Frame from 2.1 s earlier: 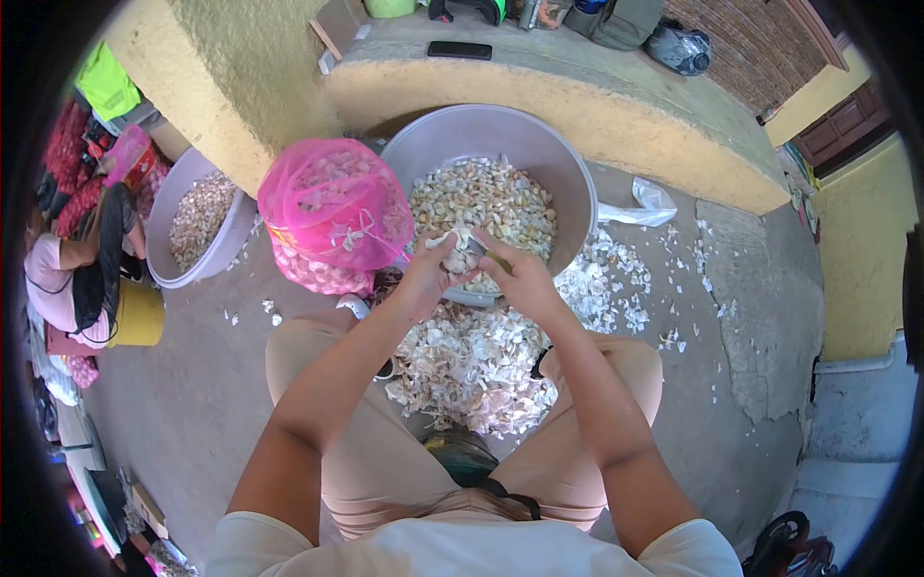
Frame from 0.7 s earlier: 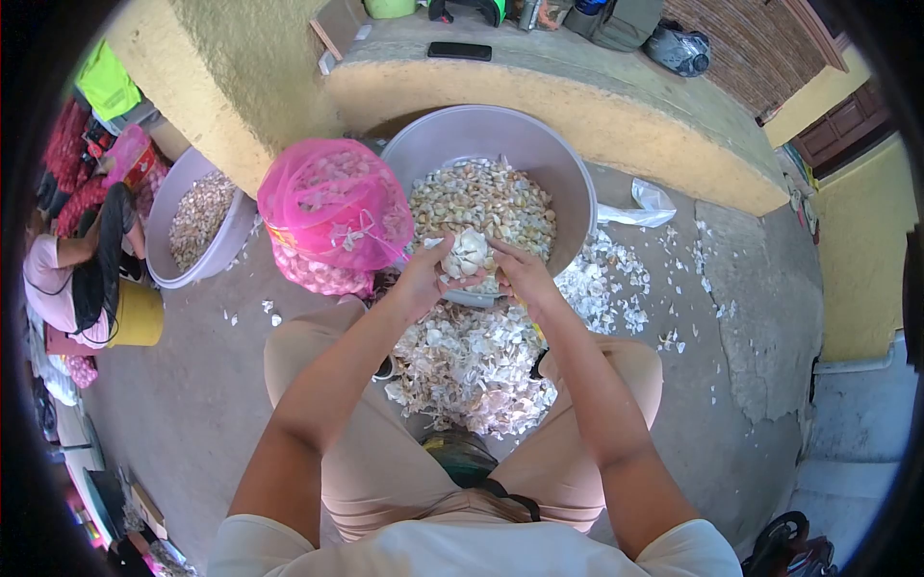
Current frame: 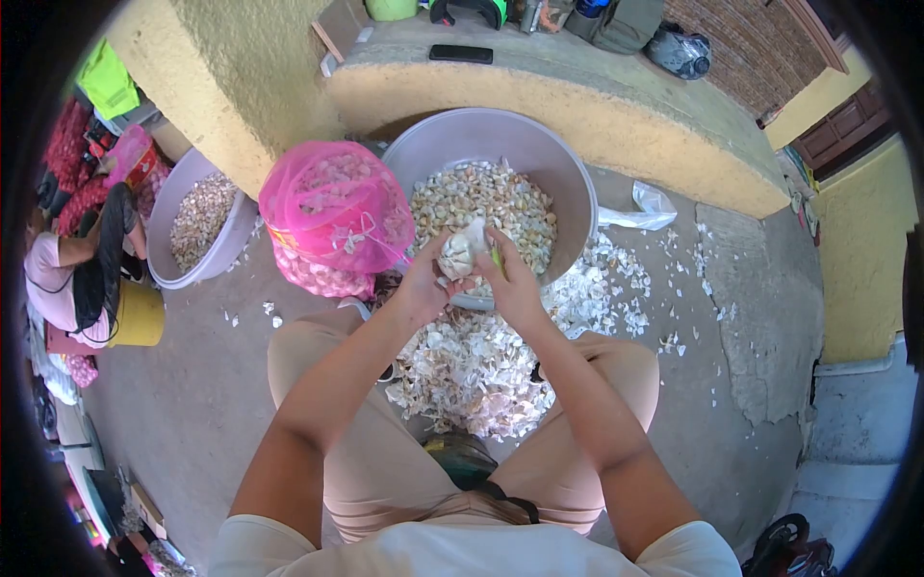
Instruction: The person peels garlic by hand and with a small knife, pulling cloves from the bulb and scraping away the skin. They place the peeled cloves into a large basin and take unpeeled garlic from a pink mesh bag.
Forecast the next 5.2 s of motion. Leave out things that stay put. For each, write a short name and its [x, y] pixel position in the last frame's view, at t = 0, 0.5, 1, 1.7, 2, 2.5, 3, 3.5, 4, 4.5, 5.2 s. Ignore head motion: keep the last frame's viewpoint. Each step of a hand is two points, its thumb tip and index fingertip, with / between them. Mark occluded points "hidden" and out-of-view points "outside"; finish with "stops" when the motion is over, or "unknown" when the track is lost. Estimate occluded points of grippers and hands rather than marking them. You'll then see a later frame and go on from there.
white garlic bulb: [458, 255] [449, 245] [452, 245] [453, 238] [455, 238] [456, 242] [465, 266] [470, 272] [453, 259] [465, 262] [482, 267]
small yellow-handled knife: [497, 260] [488, 272] [494, 268] [490, 267] [492, 266] [497, 262] [506, 285] [499, 283] [495, 311] [495, 342] [510, 296]
left hand: [443, 233]/[464, 237] [432, 225]/[453, 228] [434, 228]/[450, 230] [432, 230]/[445, 223] [444, 234]/[439, 226] [434, 232]/[445, 225] [451, 236]/[473, 254] [470, 245]/[481, 254] [439, 235]/[454, 241] [448, 238]/[466, 245] [471, 248]/[471, 255]
right hand: [478, 256]/[492, 226] [473, 273]/[473, 240] [477, 263]/[475, 240] [472, 269]/[470, 245] [477, 268]/[473, 245] [487, 259]/[484, 247] [478, 252]/[479, 251] [483, 247]/[482, 259] [489, 325]/[502, 316] [497, 360]/[497, 348] [486, 271]/[488, 281]

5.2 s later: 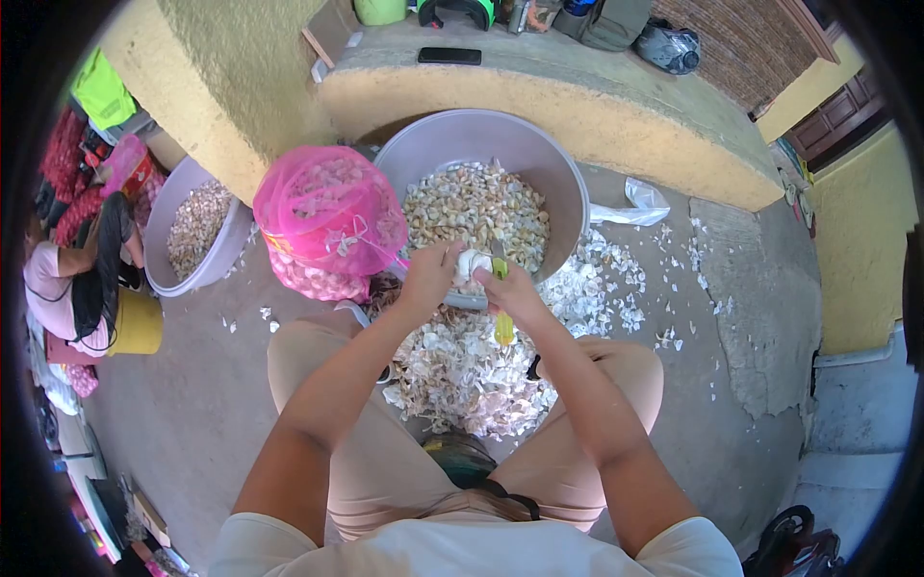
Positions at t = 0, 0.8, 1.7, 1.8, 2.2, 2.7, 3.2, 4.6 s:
white garlic bulb: [472, 265] [527, 272] [512, 280] [512, 278] [510, 278] [505, 273] [503, 278] [485, 285]
small yellow-handled knife: [501, 293] [551, 306] [535, 311] [535, 309] [535, 306] [531, 297] [532, 303] [537, 285]
left hand: [461, 246]/[461, 254] [462, 319]/[463, 308] [499, 283]/[499, 273] [499, 282]/[498, 271] [497, 283]/[494, 273] [488, 277]/[483, 269] [489, 262]/[488, 254] [487, 291]/[486, 262]
right hand: [476, 269]/[478, 279] [542, 275]/[527, 281] [514, 281]/[516, 292] [510, 284]/[516, 292] [503, 290]/[516, 278] [495, 289]/[520, 275] [496, 290]/[513, 274] [505, 273]/[510, 267]

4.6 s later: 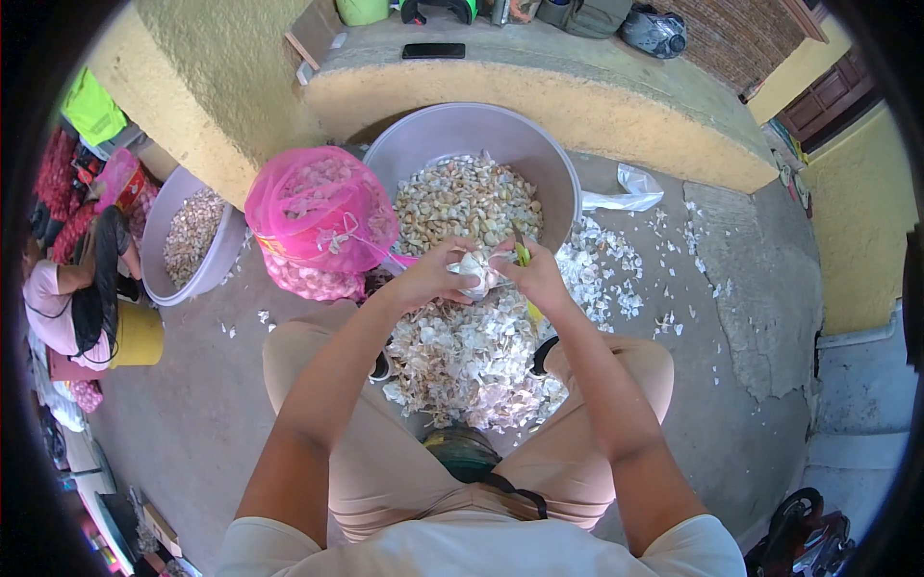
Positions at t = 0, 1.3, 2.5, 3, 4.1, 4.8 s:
white garlic bulb: [475, 274] [466, 265] [468, 260] stops
small yellow-handled knife: [527, 271] [508, 266] [518, 279] [522, 291] [508, 265] [504, 263]
left hand: [476, 280]/[475, 251] [465, 275]/[475, 234] [467, 266]/[476, 237] [457, 247]/[465, 228] [472, 279]/[480, 233] [474, 279]/[480, 233]
right hand: [493, 261]/[499, 255] [485, 271]/[496, 266] [480, 284]/[495, 282] [475, 302]/[493, 293] [485, 265]/[498, 262] [483, 266]/[497, 272]

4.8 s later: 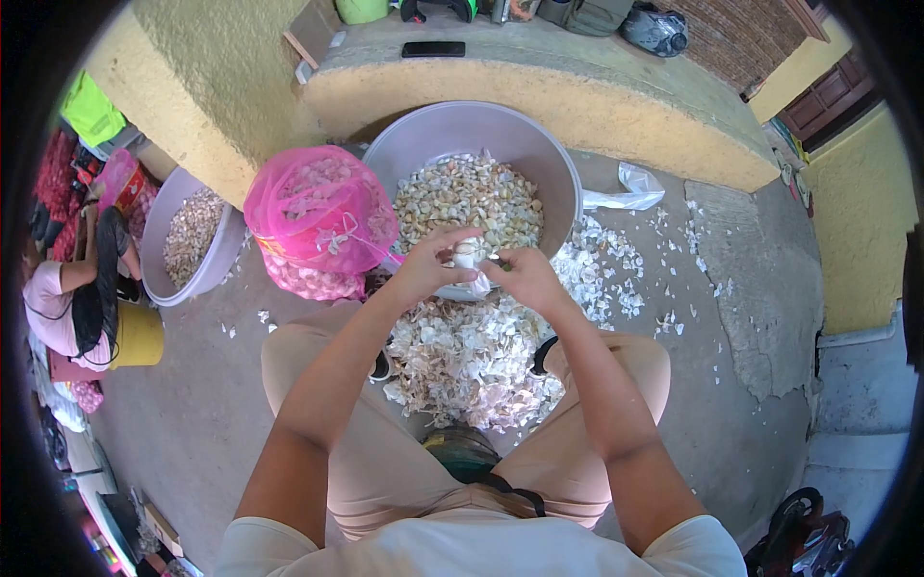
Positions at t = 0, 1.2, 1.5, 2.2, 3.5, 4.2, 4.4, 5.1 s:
small yellow-handled knife: [504, 264] [495, 277] [511, 290] [513, 291] [514, 311] [503, 303] [502, 304] [508, 290]
left hand: [474, 280]/[480, 234] [461, 242]/[466, 231] [449, 235]/[459, 229] [459, 239]/[470, 237] [455, 239]/[471, 259] stops
right hand: [483, 267]/[497, 273] [482, 279]/[478, 261] [482, 297]/[474, 283] [472, 275]/[484, 271] [463, 269]/[468, 286] [468, 256]/[472, 274] [466, 270]/[469, 284] [477, 256]/[487, 257]

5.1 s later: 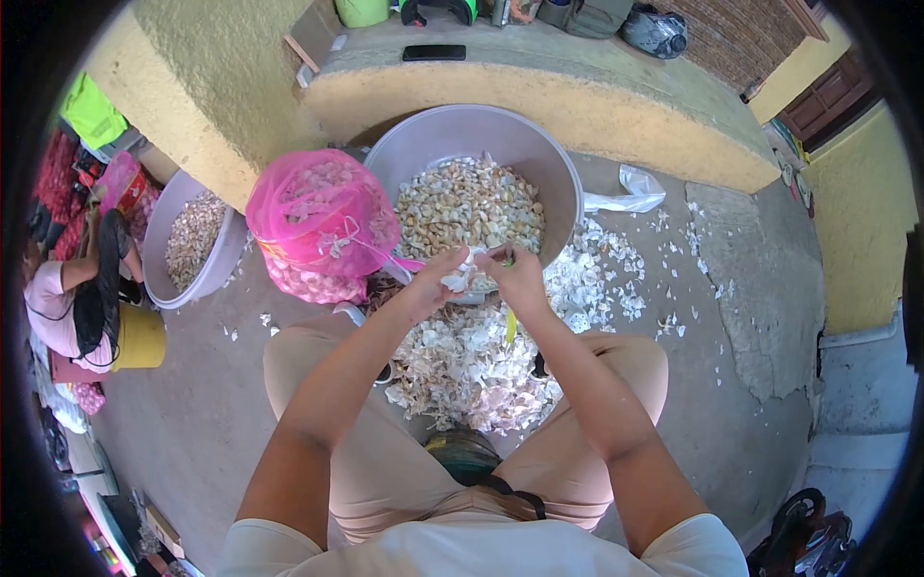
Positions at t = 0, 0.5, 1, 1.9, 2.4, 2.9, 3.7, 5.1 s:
white garlic bulb: [461, 271] [449, 261] [457, 260] [452, 261] [456, 266] [464, 273] [450, 252] [463, 225]
small yellow-handled knife: [510, 293] [490, 303] [491, 326] [502, 320] [508, 318] [506, 319] hidden [506, 268]
left hand: [462, 247]/[474, 262] [447, 238]/[454, 244] [460, 244]/[469, 250] [441, 236]/[462, 246] [446, 240]/[465, 262] [462, 249]/[472, 262] [438, 227]/[455, 240] [450, 206]/[463, 213]
right hand: [478, 260]/[489, 260] [475, 310]/[486, 308] [471, 264]/[463, 289] [490, 320]/[497, 307] [465, 281]/[475, 271] [483, 273]/[481, 280] [482, 333]/[489, 325] [472, 227]/[480, 217]

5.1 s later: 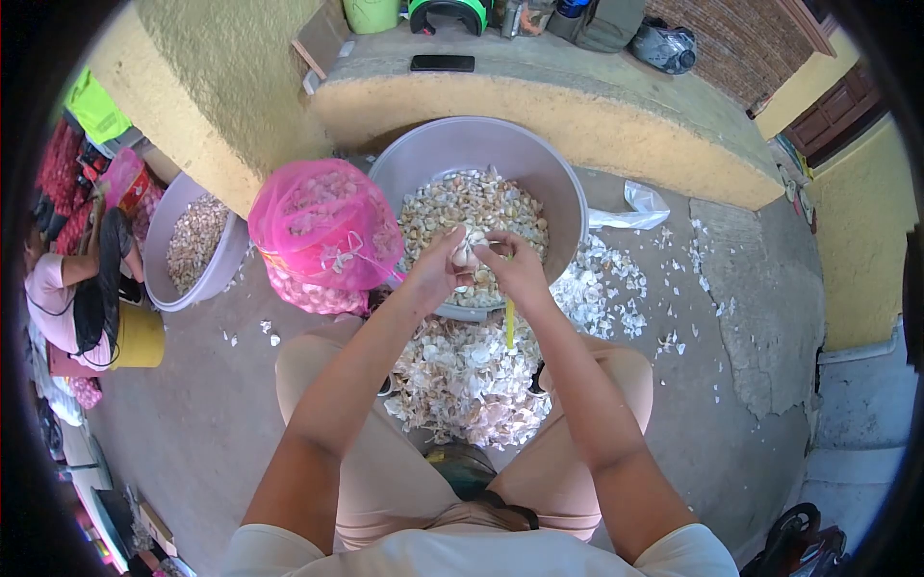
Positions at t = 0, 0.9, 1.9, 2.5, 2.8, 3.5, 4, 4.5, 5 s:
white garlic bulb: [468, 248] [460, 245] [460, 251] [464, 254] [465, 255] [446, 242] [459, 257] [459, 250] [458, 247]
small yellow-handled knife: [510, 293] [491, 256] [490, 260] [503, 294] [502, 301] [511, 303] [508, 306] [495, 300] [498, 304]
left hand: [456, 228]/[468, 235] [463, 233]/[462, 229] [463, 235]/[462, 237] [456, 231]/[463, 237] [453, 230]/[464, 237] [434, 220]/[447, 226] [454, 228]/[458, 236] [449, 228]/[464, 234] [444, 223]/[456, 231]
right hand: [478, 251]/[486, 240] [465, 257]/[482, 236] [474, 256]/[475, 239] [489, 242]/[480, 245] [497, 245]/[487, 245] [502, 246]/[489, 253] [466, 254]/[483, 246] [475, 260]/[471, 245] [494, 258]/[482, 250]

